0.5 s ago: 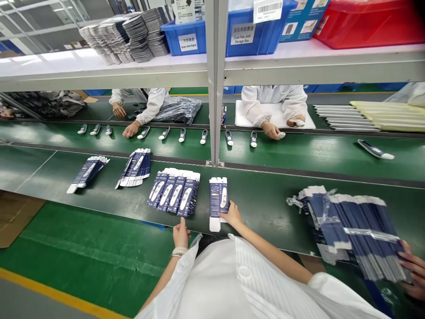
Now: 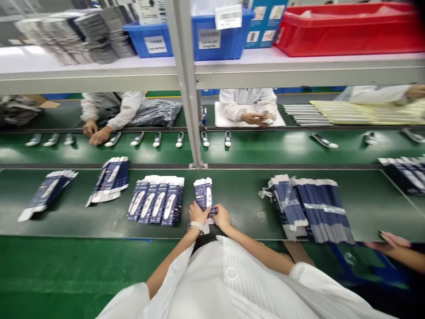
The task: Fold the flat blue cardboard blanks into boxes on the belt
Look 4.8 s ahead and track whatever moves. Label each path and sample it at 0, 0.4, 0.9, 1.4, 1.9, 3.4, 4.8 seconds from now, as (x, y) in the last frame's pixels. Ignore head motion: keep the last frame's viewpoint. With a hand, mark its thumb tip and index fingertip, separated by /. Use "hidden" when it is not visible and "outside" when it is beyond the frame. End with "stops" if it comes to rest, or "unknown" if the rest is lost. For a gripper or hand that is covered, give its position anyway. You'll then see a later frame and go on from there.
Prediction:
blue cardboard box blank: (208, 196) (198, 190) (212, 193) (215, 190) (217, 199) (213, 207) (214, 210)
left hand: (209, 207)/(197, 202) (209, 198)/(200, 196) (218, 209)/(213, 198) (211, 202)/(211, 197) (220, 212)/(210, 191) (215, 214)/(217, 206) (215, 210)/(214, 206)
right hand: (212, 214)/(213, 207) (206, 210)/(209, 208) (213, 199)/(212, 189) (221, 185)/(222, 179) (219, 195)/(221, 191) (222, 199)/(218, 188) (223, 196)/(212, 189)

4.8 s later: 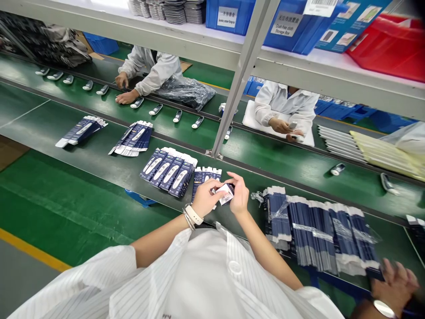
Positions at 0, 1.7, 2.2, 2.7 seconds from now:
blue cardboard box blank: (224, 193) (180, 177) stops
blue cardboard box blank: hidden (204, 184) (203, 179) (224, 179)
left hand: (226, 192)/(226, 189) (131, 169)/(130, 168) unknown
right hand: (239, 183)/(229, 174) (205, 194)/(218, 187) (206, 192)/(206, 188) (223, 189)/(225, 173)

